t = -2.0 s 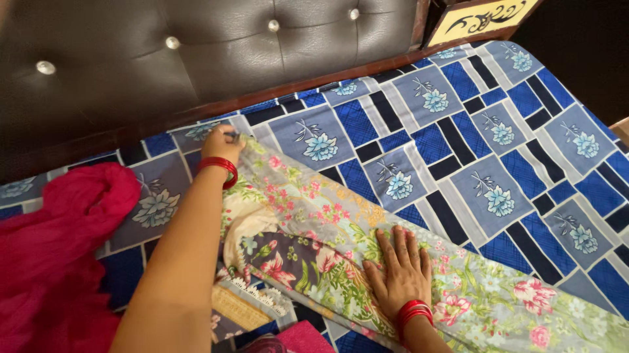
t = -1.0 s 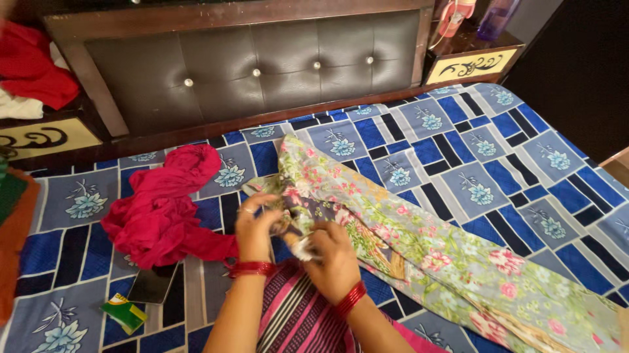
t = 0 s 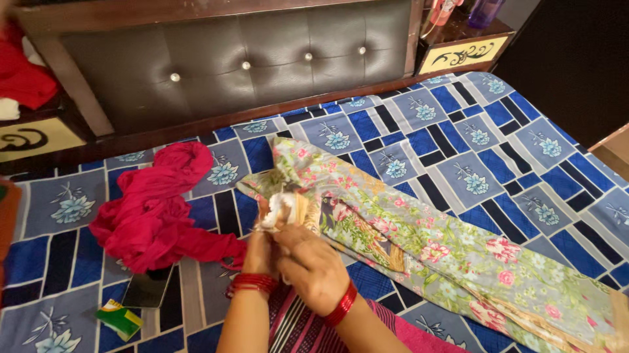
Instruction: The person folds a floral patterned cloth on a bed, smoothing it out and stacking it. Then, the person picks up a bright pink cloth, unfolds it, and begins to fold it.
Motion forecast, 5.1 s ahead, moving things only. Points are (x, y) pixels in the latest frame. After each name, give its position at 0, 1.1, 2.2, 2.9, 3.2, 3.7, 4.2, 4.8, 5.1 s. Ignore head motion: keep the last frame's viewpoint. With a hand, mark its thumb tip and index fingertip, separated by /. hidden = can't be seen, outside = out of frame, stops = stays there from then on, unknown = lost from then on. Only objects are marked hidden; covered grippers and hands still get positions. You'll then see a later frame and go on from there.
floral patterned cloth: (432, 247) (422, 238) (433, 239) (432, 241) (426, 239) (427, 239) (421, 237) stops
left hand: (260, 207)/(287, 207) (270, 184)/(275, 181) (331, 184)/(330, 171) (327, 206)/(321, 195) (313, 221)/(315, 211) (309, 197)/(311, 196) (311, 174)/(307, 167) (295, 148)/(296, 148) (313, 150)/(303, 133)
right hand: (285, 273)/(285, 266) (293, 270)/(280, 250) (413, 233)/(420, 219) (416, 244)/(418, 242) (419, 223)/(419, 226) (426, 206)/(437, 206) (417, 231)/(431, 232) (426, 218)/(428, 216) (428, 205)/(438, 208)

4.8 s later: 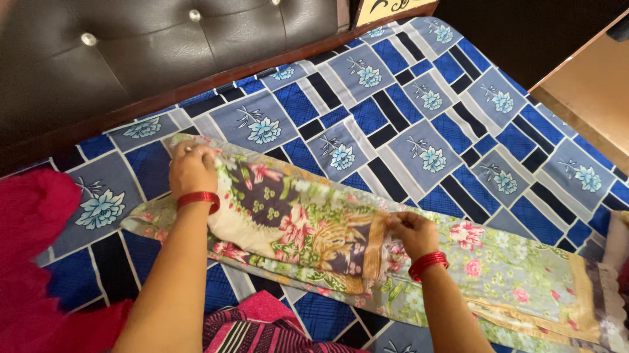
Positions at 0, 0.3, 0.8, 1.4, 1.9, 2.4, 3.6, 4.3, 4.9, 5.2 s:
floral patterned cloth: (385, 250) (383, 247) (386, 250) (383, 251) (387, 247) (380, 247) (367, 249) (367, 249) (363, 243) (368, 247)
left hand: (210, 156)/(211, 155) (235, 157)/(216, 135) (314, 222)/(309, 191) (188, 144)/(164, 130) (185, 133)/(183, 125) (284, 206)/(278, 176) (289, 210)/(275, 174) (429, 304)/(427, 261) (443, 306)/(445, 263) (432, 300)/(430, 257)
right hand: (389, 221)/(390, 217) (390, 205)/(401, 205) (365, 255)/(384, 236) (362, 243)/(376, 211) (371, 247)/(380, 215) (363, 250)/(368, 215) (361, 267)/(373, 231) (521, 313)/(528, 281) (557, 298)/(589, 309) (556, 264)/(560, 262)

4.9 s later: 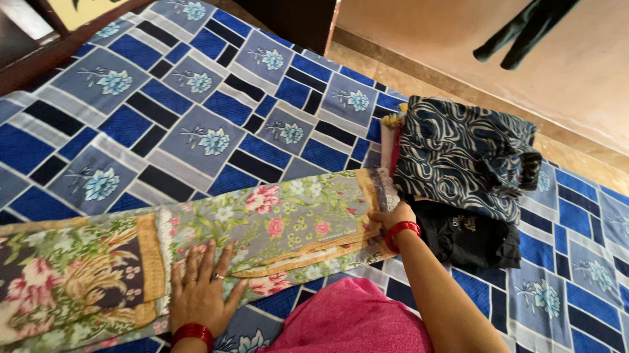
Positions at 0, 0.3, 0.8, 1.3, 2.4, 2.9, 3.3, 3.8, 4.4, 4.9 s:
floral patterned cloth: (172, 257) (168, 261) (126, 265) (107, 274) (123, 272) (130, 273) (125, 276) (130, 273) (114, 272) (108, 279)
left hand: (245, 282)/(228, 243) (246, 278)/(230, 240) (232, 223)/(224, 215) (196, 265)/(191, 225) (199, 270)/(185, 242) (227, 247)/(215, 225) (226, 249)/(224, 225) (229, 228)/(226, 205) (179, 222)/(177, 195) (234, 252)/(205, 221)
right hand: (369, 214)/(395, 210) (341, 191)/(347, 187) (247, 287)/(240, 252) (253, 268)/(250, 242) (305, 217)/(318, 221) (245, 270)/(255, 216) (216, 321)/(230, 249) (235, 265)/(231, 225) (196, 285)/(207, 239) (273, 226)/(283, 199)

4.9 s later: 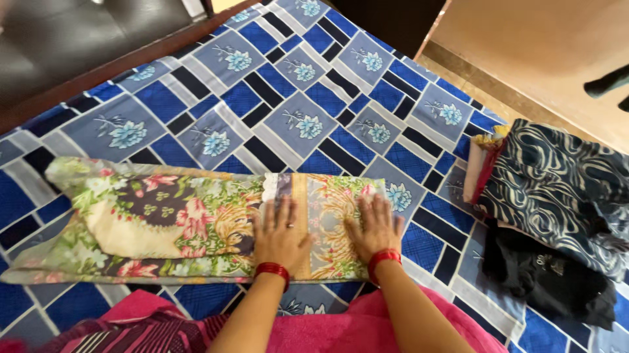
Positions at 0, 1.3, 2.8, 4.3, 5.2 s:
left hand: (314, 235)/(293, 200) (294, 271)/(282, 237) (303, 241)/(308, 203) (275, 246)/(271, 214) (279, 255)/(266, 218)
right hand: (351, 220)/(364, 196) (330, 275)/(373, 245) (316, 279)/(326, 256) (292, 263)/(307, 225) (361, 190)/(369, 177)

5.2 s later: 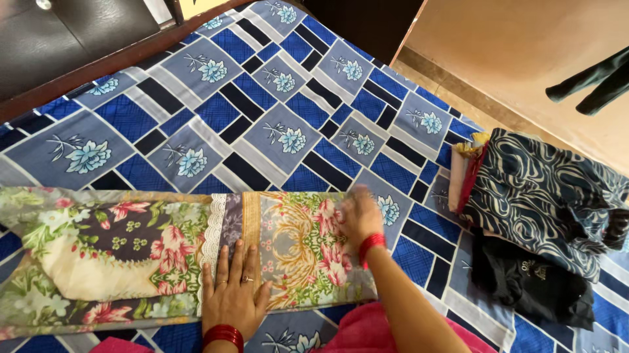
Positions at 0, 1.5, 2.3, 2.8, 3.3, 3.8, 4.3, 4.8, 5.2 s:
floral patterned cloth: (187, 257) (187, 257) (187, 257) (201, 249) (270, 272) (289, 248) (290, 246) (290, 246) (287, 251)
left hand: (267, 281)/(251, 243) (267, 275)/(251, 239) (195, 254)/(154, 236) (266, 285)/(245, 245) (280, 297)/(272, 254) (99, 314)/(99, 286) (109, 324)/(115, 306) (110, 304)/(111, 298) (108, 307)/(112, 307)
right hand: (347, 204)/(355, 189) (343, 240)/(374, 228) (335, 244)/(363, 223) (372, 226)/(380, 226) (379, 227)/(393, 204) (276, 291)/(289, 248) stops

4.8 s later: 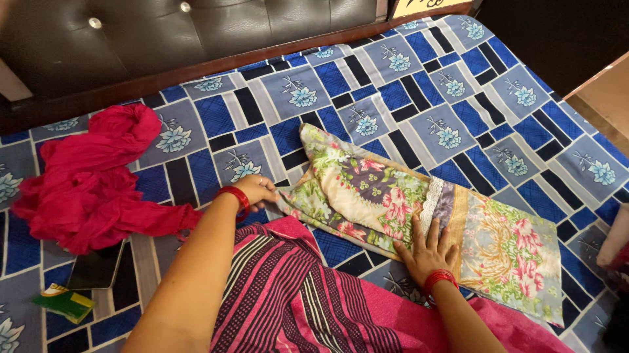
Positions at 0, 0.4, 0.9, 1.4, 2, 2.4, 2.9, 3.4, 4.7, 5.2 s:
floral patterned cloth: (416, 214) (417, 215) (417, 220) (413, 220) (413, 220) (411, 219) (411, 210) (402, 211) (384, 204) (364, 199)
left hand: (278, 199)/(276, 197) (281, 199)/(279, 202) (268, 197)/(263, 192) (307, 127)/(291, 136) (302, 133)/(293, 139) (297, 125)/(295, 125) (338, 135)/(334, 128) (368, 153)/(341, 134) (439, 187)/(426, 194) (353, 191)/(354, 189)
right hand: (396, 244)/(416, 216) (396, 244)/(416, 216) (402, 233)/(422, 216) (398, 227)/(421, 205) (398, 227)/(420, 204) (397, 225)/(419, 203) (398, 223)/(421, 201) (397, 222)/(420, 200) (469, 210)/(479, 202) (371, 209)/(374, 195)

